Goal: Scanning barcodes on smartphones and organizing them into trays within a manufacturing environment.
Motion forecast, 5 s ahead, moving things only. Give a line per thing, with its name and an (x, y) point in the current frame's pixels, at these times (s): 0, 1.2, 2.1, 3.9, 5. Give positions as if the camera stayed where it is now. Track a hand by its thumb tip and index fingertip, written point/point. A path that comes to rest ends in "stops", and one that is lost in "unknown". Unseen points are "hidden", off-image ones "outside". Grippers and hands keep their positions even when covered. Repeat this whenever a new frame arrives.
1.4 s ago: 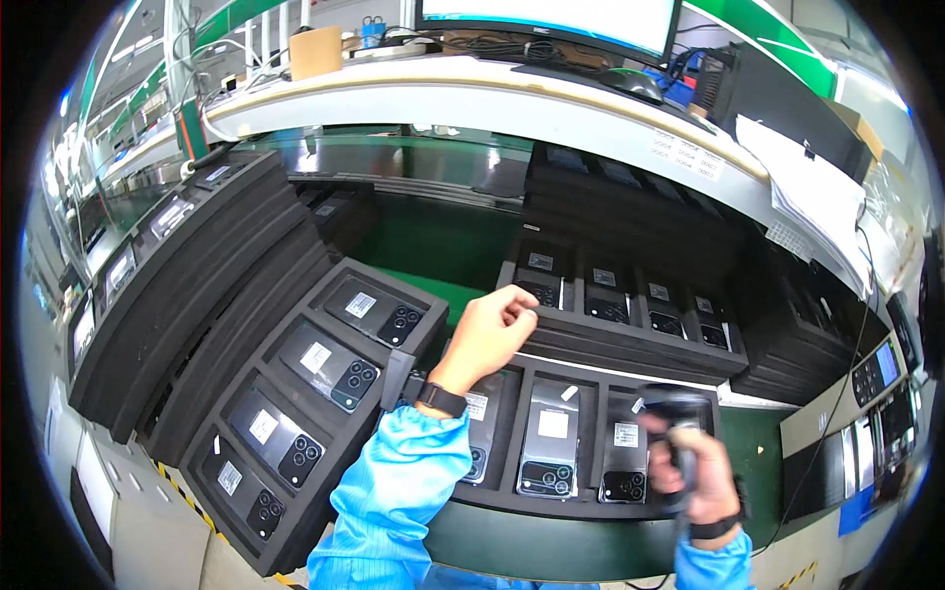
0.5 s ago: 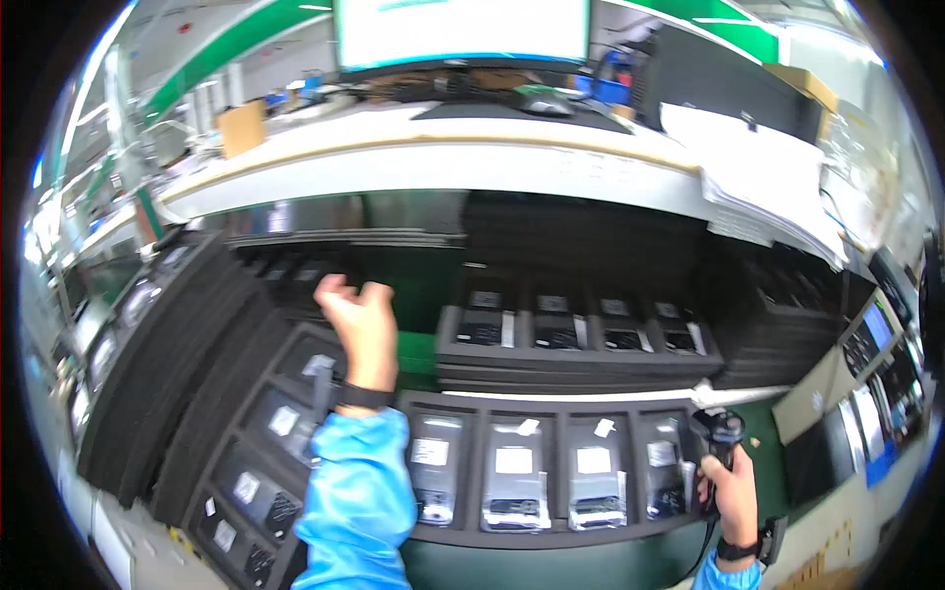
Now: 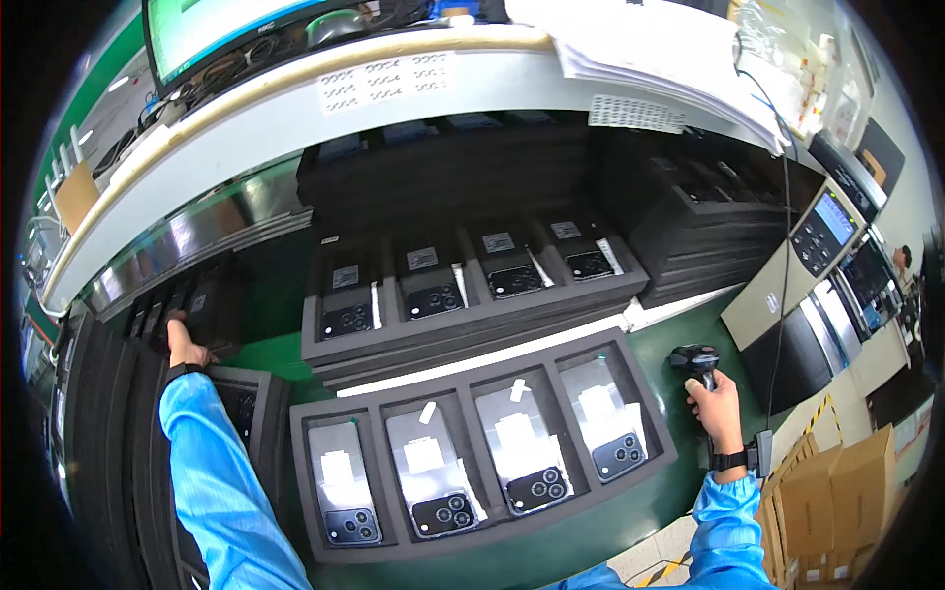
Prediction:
stack of black foam phone trays: (192, 302) (211, 298) (204, 276) (194, 471) (194, 471)
white printed label: hidden hidden hidden (832, 293) (403, 451)
left hand: (180, 308)/(198, 302) (207, 287)/(231, 292) (179, 284)/(199, 273) outside/(235, 556) (333, 579)/(337, 578)
right hand: (690, 383)/(694, 386) (697, 379)/(699, 378) (694, 380)/(696, 381) (820, 284)/(812, 280) (378, 508)/(372, 501)

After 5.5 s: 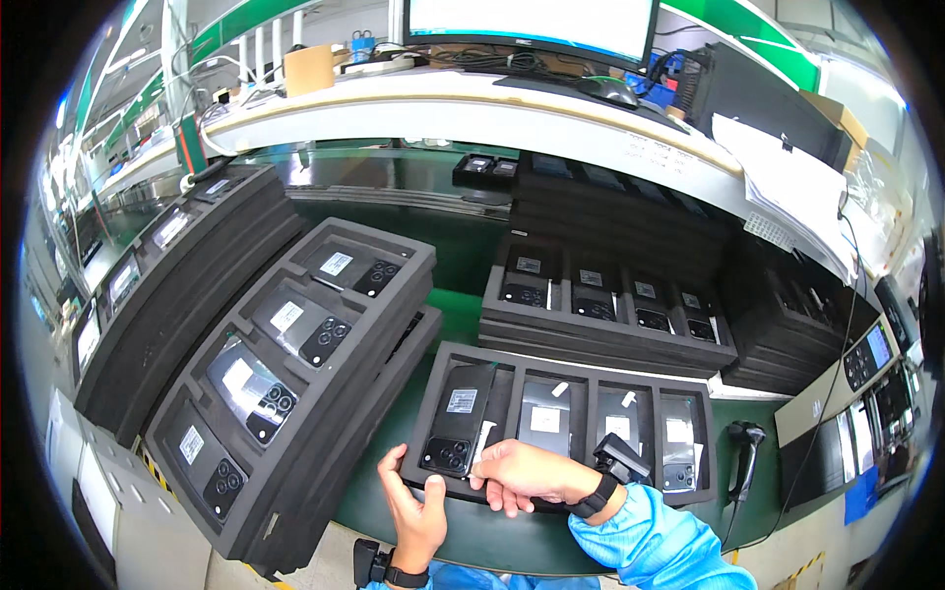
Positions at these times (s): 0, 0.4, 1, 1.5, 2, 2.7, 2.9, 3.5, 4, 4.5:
black barcode scanner: (746, 454) (746, 454) (746, 454) hidden hidden (722, 464) (703, 464) (727, 433) stops
black foam tray of phones: (579, 428) (579, 428) (597, 420) (621, 296) (623, 290) stops
wrapped smartphone: (459, 417) (458, 416) (464, 395) (517, 266) (533, 259) stops
white printed label: (484, 447) (483, 449) (479, 430) (537, 293) (549, 281) stops
left hand: (435, 478)/(402, 448) (419, 470)/(391, 439) (398, 429)/(397, 416) (485, 299)/(470, 293) (528, 315)/(496, 273) (665, 417)/(670, 402) (671, 417)/(676, 400) (674, 432)/(674, 414) (680, 406)/(670, 391) (683, 412)/(686, 369)
right hand: (466, 470)/(478, 490) (661, 452)/(667, 445) (741, 457)/(736, 440) (747, 340)/(742, 329) (727, 330)/(739, 325) (710, 475)/(737, 438) (690, 481)/(718, 439) (719, 449)/(742, 414) (718, 435)/(743, 406) (721, 436)/(745, 408)

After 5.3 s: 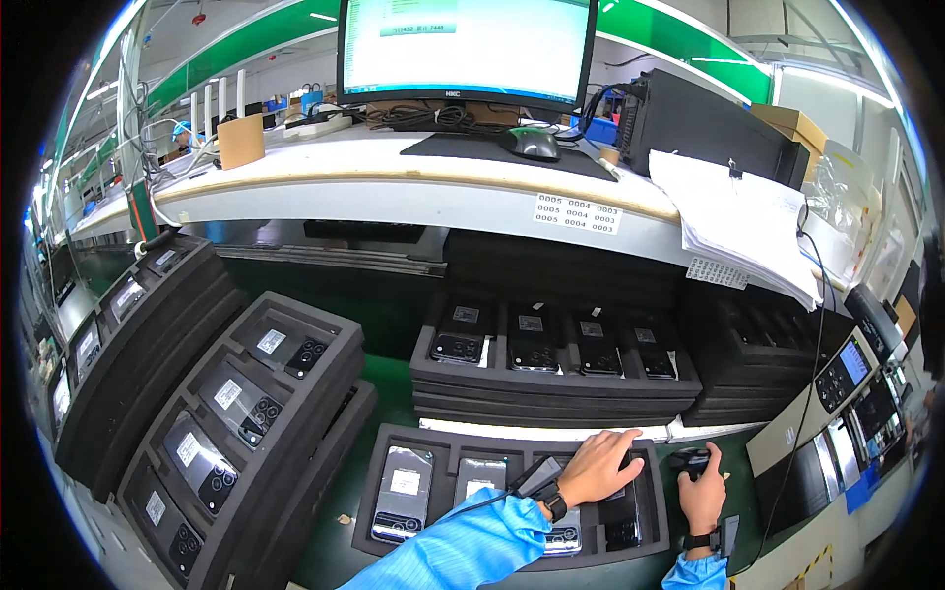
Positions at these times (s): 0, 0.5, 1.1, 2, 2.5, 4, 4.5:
white printed label: hidden hidden hidden (790, 461) (646, 503) (645, 513) (645, 513)
left hand: (638, 465)/(636, 431) (639, 463)/(632, 448) (639, 465)/(630, 453) (632, 465)/(625, 456) (632, 465)/(619, 449) (566, 484)/(588, 457) (572, 482)/(575, 464)
right hand: (687, 476)/(711, 444) (688, 477)/(711, 444) (687, 477)/(715, 443) (774, 467)/(769, 476) (650, 517)/(657, 529) (672, 503)/(678, 492) (688, 478)/(695, 476)

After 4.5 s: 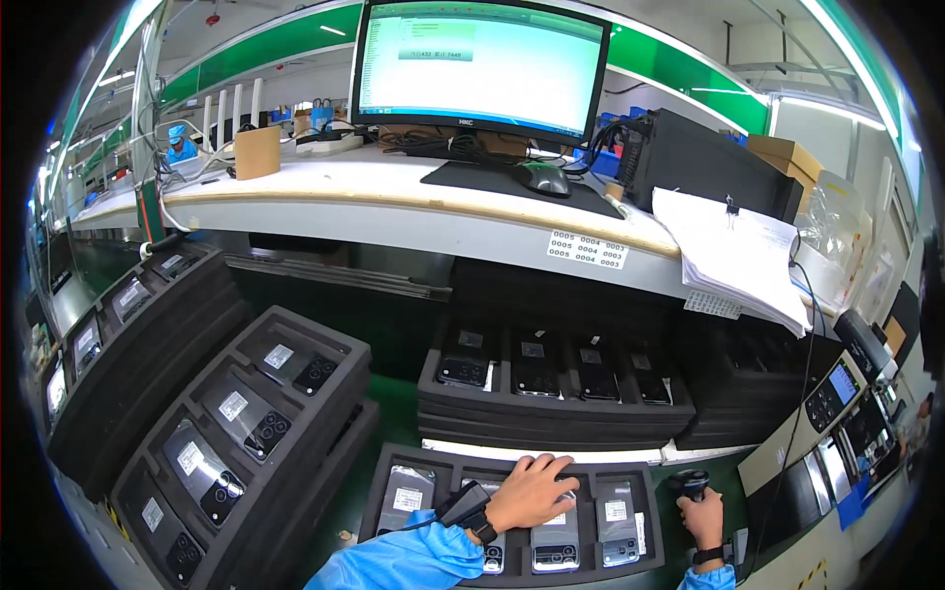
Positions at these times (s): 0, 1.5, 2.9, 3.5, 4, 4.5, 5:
left hand: (571, 504)/(574, 487) (565, 497)/(563, 481) (548, 519)/(569, 483) (561, 488)/(579, 477) (583, 477)/(571, 469) (591, 483)/(583, 473) (556, 483)/(551, 478)

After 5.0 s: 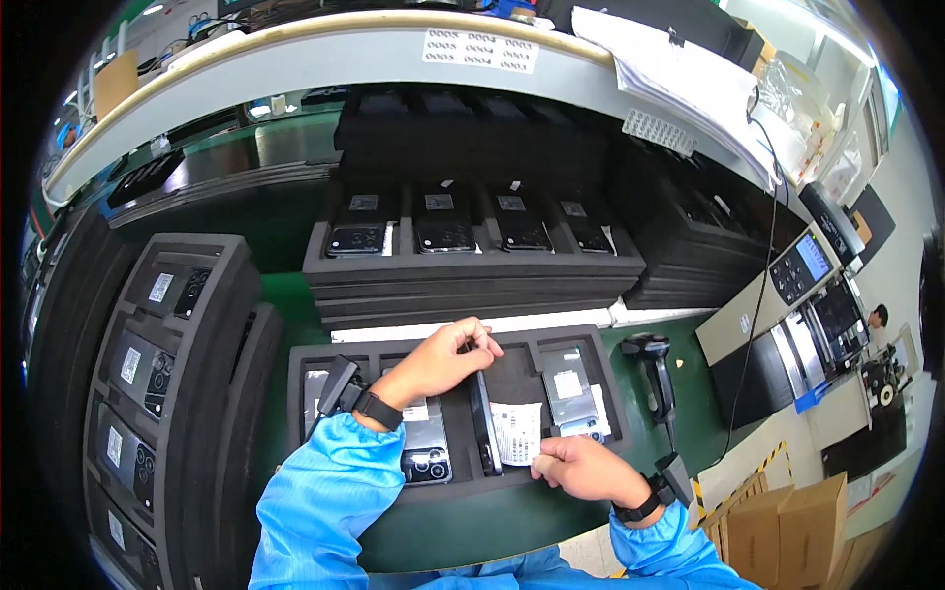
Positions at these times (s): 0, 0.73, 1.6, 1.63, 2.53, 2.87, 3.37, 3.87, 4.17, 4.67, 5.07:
black barcode scanner: (654, 369) (654, 369) (654, 361) (653, 360) (513, 418) (654, 364) stops
wrapped smartphone: (483, 420) (472, 417) (506, 417) (505, 417) (496, 409) stops
wrapped smartphone: (422, 435) (422, 435) (422, 435) (422, 435) (422, 435) (418, 435) (410, 412) stops
white printed label: (517, 434) (509, 433) (538, 431) stops
left hand: (489, 357)/(481, 353) (469, 360)/(470, 353) (505, 390)/(505, 353) (503, 390)/(503, 354) (432, 371)/(436, 355) (413, 393)/(415, 375) (404, 368)/(394, 361) (392, 365)/(387, 358) stops
right hand: (536, 464)/(537, 476) (535, 459)/(540, 475) (655, 388)/(677, 356) (654, 387)/(676, 355) (508, 446)/(501, 423) (637, 388)/(645, 369) (636, 380)/(641, 369) stops

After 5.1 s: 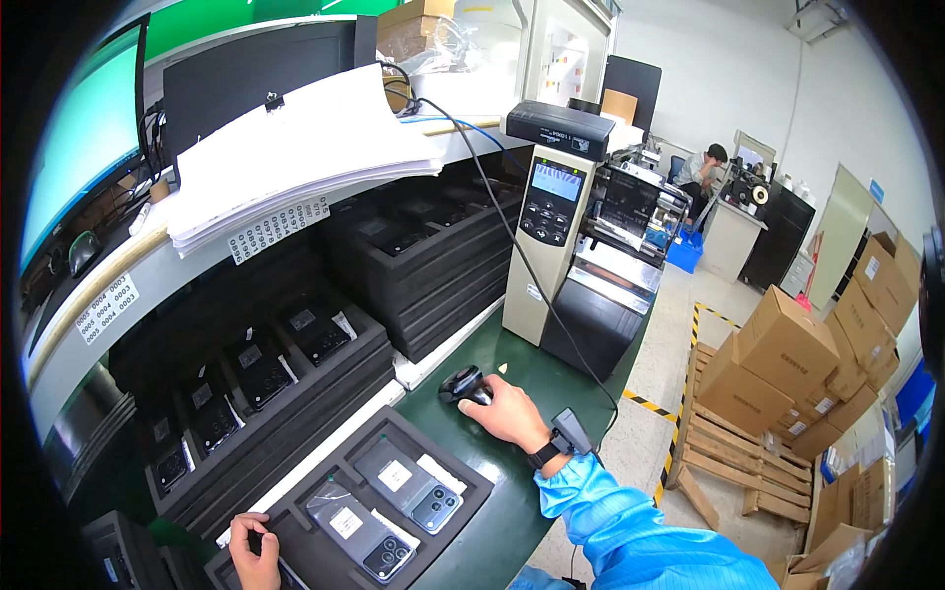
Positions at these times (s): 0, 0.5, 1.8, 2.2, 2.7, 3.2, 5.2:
wrapped smartphone: (289, 572) (289, 573) hidden outside outside outside hidden
white printed label: hidden (617, 232) (613, 231) (523, 347) (399, 491) (400, 505) (339, 589)
right hand: (467, 407)/(482, 388) (609, 256)/(621, 251) (591, 234)/(587, 246) (511, 366)/(495, 358) (422, 546)/(387, 531) (424, 516)/(386, 535) (334, 586)/(371, 572)

